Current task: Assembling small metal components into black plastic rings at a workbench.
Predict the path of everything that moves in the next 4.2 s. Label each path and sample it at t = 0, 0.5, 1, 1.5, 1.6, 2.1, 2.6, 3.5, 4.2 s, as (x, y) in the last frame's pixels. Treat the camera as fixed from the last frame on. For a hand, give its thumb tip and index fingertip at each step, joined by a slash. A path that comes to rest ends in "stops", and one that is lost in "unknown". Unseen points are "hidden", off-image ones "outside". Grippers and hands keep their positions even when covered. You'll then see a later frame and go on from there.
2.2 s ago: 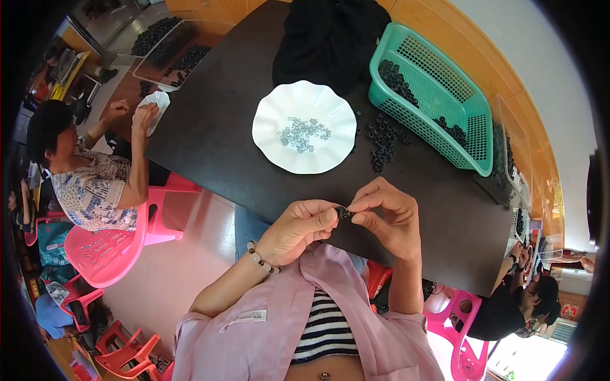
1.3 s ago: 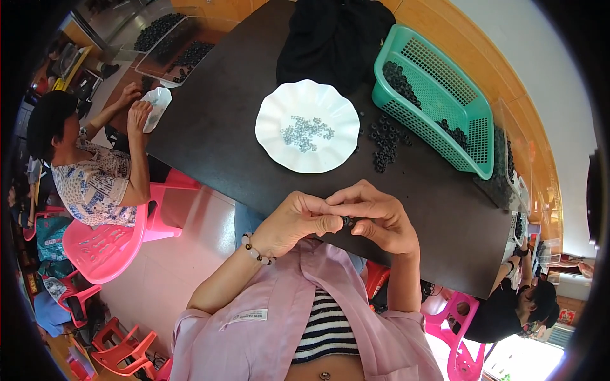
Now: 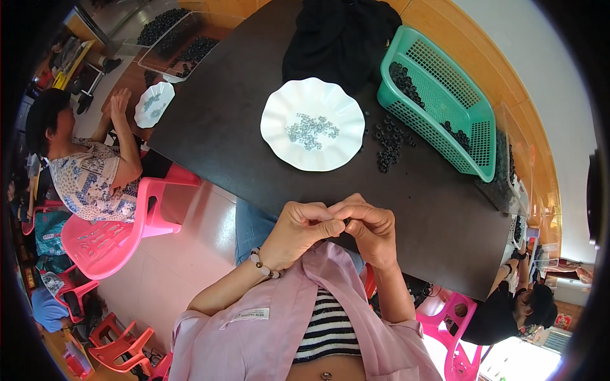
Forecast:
left hand: (342, 223)/(342, 231) (339, 221)/(345, 224) (338, 224)/(343, 227) (340, 212)/(345, 218) (334, 207)/(340, 214) (326, 196)/(332, 206) (324, 196)/(331, 206) (321, 192)/(327, 205) (322, 191)/(325, 203)
right hand: (346, 226)/(337, 214) (365, 223)/(338, 204) (354, 226)/(330, 212) (343, 217)/(332, 206) (339, 211)/(326, 199) (338, 211)/(322, 190) (336, 207)/(321, 191) (338, 199)/(320, 188) (342, 197)/(321, 186)

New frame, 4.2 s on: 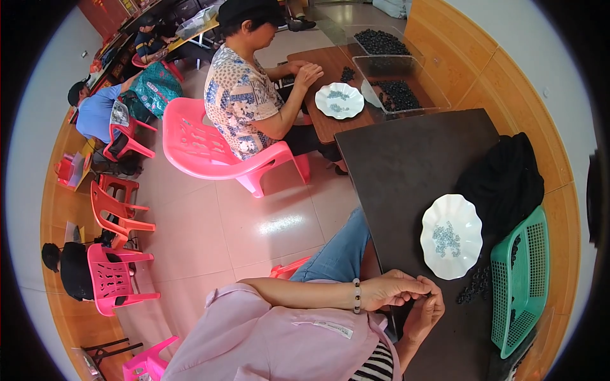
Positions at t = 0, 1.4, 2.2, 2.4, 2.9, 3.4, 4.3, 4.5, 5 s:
black plastic ring: hidden hidden (428, 295) (428, 296) (428, 297) (428, 299) (422, 306) stops
left hand: (428, 285)/(421, 293) (428, 286)/(422, 296) (428, 286)/(422, 296) (428, 285)/(421, 296) (428, 286)/(420, 296) (427, 287)/(420, 298) (417, 300)/(416, 305) stops
right hand: (435, 298)/(425, 280) (438, 303)/(427, 280) (434, 298)/(426, 282) (436, 300)/(425, 282) (436, 302)/(424, 282) (438, 303)/(425, 282) (430, 315)/(425, 292) (431, 319)/(425, 294) (431, 316)/(428, 301)

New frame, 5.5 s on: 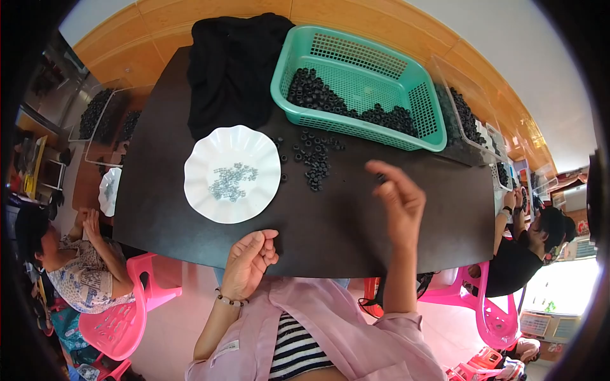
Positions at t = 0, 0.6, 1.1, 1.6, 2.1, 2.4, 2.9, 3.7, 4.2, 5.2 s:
black plastic ring: (380, 178) (494, 129) hidden hidden hidden hidden hidden hidden hidden hidden
handful of black plastic rings: hidden hidden hidden hidden hidden hidden (313, 89) (345, 81) (329, 110) (288, 189)
left hand: (257, 233)/(274, 233) (256, 235)/(266, 239) (257, 234)/(269, 239) (259, 236)/(271, 239) (261, 237)/(272, 242) (260, 238)/(272, 240) (260, 240)/(273, 242) (259, 240)/(273, 242) (253, 241)/(267, 244) (252, 243)/(266, 251)
right hand: (384, 183)/(377, 169) (488, 125)/(493, 122) (476, 107)/(476, 103) (387, 123)/(387, 111) (339, 160)/(336, 148) (341, 142)/(338, 131) (312, 103)/(306, 80) (336, 78)/(343, 81) (297, 176)/(302, 171) (287, 214)/(277, 199)

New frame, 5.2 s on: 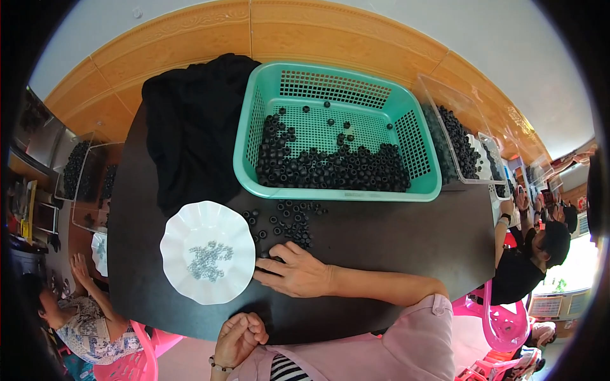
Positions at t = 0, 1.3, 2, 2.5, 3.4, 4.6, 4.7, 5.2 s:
handful of black plastic rings: (270, 257) (268, 257) (271, 255) (279, 271) stops
black plastic ring: hidden hidden hidden hidden (312, 266) (285, 326) (285, 331) (286, 339)
left hand: (241, 317)/(255, 324) (244, 316)/(256, 321) (245, 313)/(260, 314) (253, 312)/(266, 297) (256, 319)/(264, 307) (265, 321)/(284, 316) (271, 326)/(291, 320) (278, 338)/(290, 327)
right hand: (272, 283)/(259, 271) (273, 281)/(257, 270) (275, 273)/(258, 261) (311, 277)/(302, 246) (320, 272)/(319, 260) (293, 327)/(291, 321) (290, 335)/(288, 329) (291, 345)/(285, 334)

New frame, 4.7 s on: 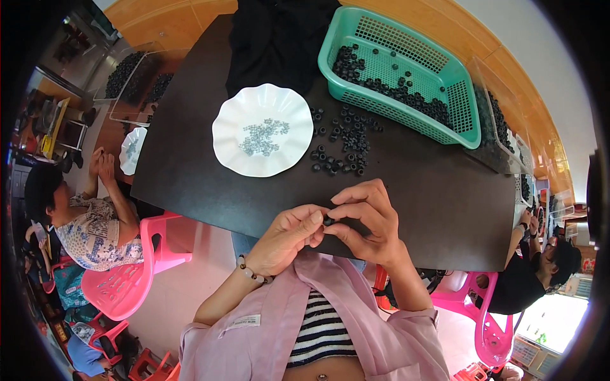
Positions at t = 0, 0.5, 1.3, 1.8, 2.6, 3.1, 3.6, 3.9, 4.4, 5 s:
black plastic ring: (328, 220) (327, 228) (328, 225) (317, 222) (276, 197) (282, 197) (290, 200) (292, 202) (294, 203) (300, 203)
left hand: (315, 211)/(333, 214) (319, 225)/(332, 219) (317, 219)/(334, 223) (304, 220)/(321, 217) (269, 193)/(282, 198) (273, 195)/(289, 196) (284, 196)/(297, 203) (284, 199)/(296, 207) (285, 200)/(297, 207) (290, 201)/(304, 207)
right hand: (331, 227)/(336, 212) (330, 237)/(331, 217) (332, 234)/(332, 217) (326, 232)/(323, 218) (354, 196)/(355, 185) (365, 193)/(366, 183) (374, 189)/(374, 178) (370, 174)/(371, 165) (398, 164)/(398, 156) (395, 159)/(395, 151)

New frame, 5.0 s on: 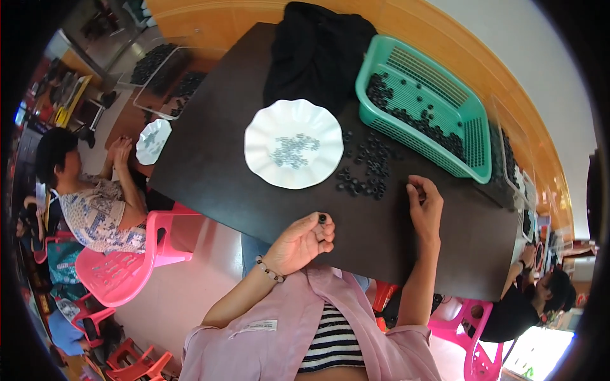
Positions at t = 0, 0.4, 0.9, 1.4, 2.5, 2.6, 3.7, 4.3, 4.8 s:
black plastic ring: (322, 218) (326, 231) (301, 216) (301, 215) (312, 227) (313, 228) (316, 222) (311, 220) (309, 218)
small metal component: hidden hidden hidden (304, 150) (312, 228) (313, 229) (317, 222) (312, 220) (309, 218)
left hand: (313, 214)/(326, 222) (319, 229)/(330, 231) (293, 214)/(306, 216) (292, 214)/(306, 215) (304, 227)/(315, 222) (306, 229)/(316, 222) (308, 220)/(323, 223) (303, 217)/(318, 220) (303, 218)/(318, 219)
right hand: (410, 186)/(412, 179) (339, 156)/(334, 149) (316, 153)/(313, 145) (311, 152)/(312, 146) (323, 230)/(322, 224) (323, 231)/(323, 224) (417, 202)/(417, 196) (397, 196)/(395, 188) (389, 193)/(387, 185)

